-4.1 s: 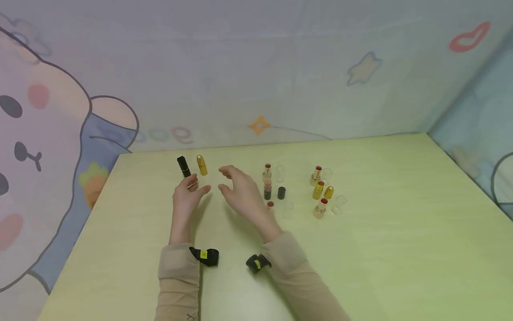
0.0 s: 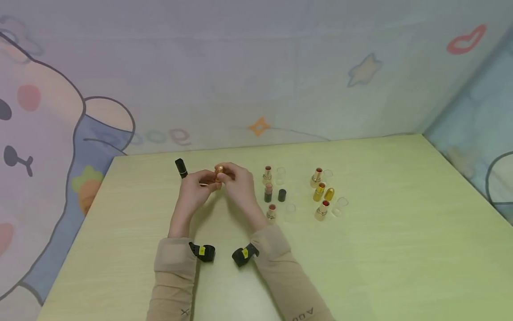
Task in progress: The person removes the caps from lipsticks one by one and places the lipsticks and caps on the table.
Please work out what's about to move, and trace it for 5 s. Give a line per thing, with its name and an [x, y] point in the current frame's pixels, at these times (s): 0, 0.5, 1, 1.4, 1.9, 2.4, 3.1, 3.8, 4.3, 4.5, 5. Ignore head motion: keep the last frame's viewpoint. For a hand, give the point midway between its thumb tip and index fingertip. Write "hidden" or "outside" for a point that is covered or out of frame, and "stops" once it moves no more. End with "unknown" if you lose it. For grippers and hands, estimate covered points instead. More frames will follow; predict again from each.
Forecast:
gold bullet-shaped cap: [220, 169] [221, 169] [224, 168] [227, 167] [233, 164] [232, 173] [234, 180] [234, 180] [234, 180] hidden hidden
left hand: [230, 178] [233, 179] [235, 177] [238, 176] [236, 181] [230, 181] [231, 181] [231, 182] [229, 180] [226, 179] [204, 179]
right hand: [227, 170] [229, 168] [231, 167] [234, 166] [240, 161] [239, 171] [241, 179] [242, 181] [238, 176] [235, 171] [227, 163]

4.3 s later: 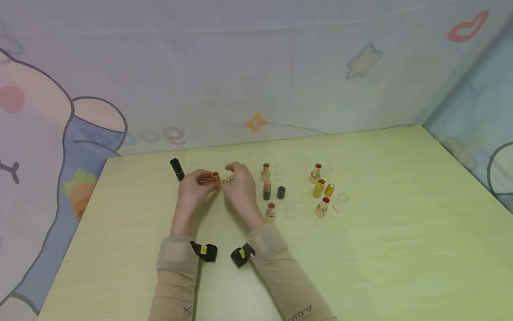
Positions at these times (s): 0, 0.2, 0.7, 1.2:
left hand: [227, 178] [223, 177] [201, 179] [188, 181]
right hand: [235, 174] [232, 169] [224, 162] [211, 158]

